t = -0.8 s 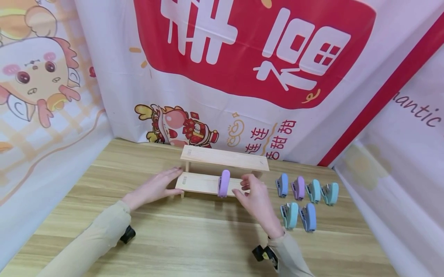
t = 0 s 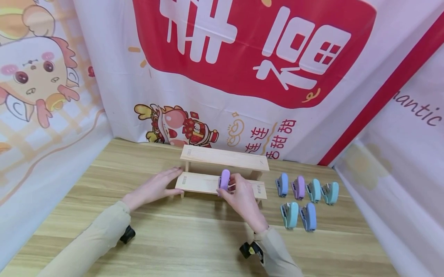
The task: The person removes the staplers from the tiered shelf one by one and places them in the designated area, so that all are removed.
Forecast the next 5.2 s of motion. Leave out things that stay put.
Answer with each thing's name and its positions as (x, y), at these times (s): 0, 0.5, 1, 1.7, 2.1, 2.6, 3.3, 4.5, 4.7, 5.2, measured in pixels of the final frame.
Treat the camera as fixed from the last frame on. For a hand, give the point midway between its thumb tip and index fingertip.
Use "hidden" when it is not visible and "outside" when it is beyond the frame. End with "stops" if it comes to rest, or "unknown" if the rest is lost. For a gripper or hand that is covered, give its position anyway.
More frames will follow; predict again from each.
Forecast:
purple mini stapler: (224, 182) (225, 181) (224, 182) (231, 182) (246, 184) (267, 187) (300, 193) (331, 205) (332, 208) (333, 213)
right hand: (219, 184) (220, 184) (220, 184) (228, 186) (243, 187) (263, 190) (297, 196) (328, 206) (330, 209) (331, 215)

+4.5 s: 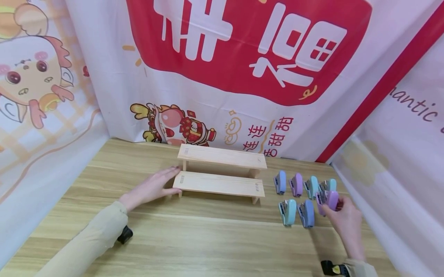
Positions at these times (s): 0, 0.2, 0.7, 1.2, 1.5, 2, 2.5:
purple mini stapler: (328, 202) (330, 205) (331, 210) (327, 213) stops
right hand: (325, 203) (327, 206) (328, 212) (326, 214) stops

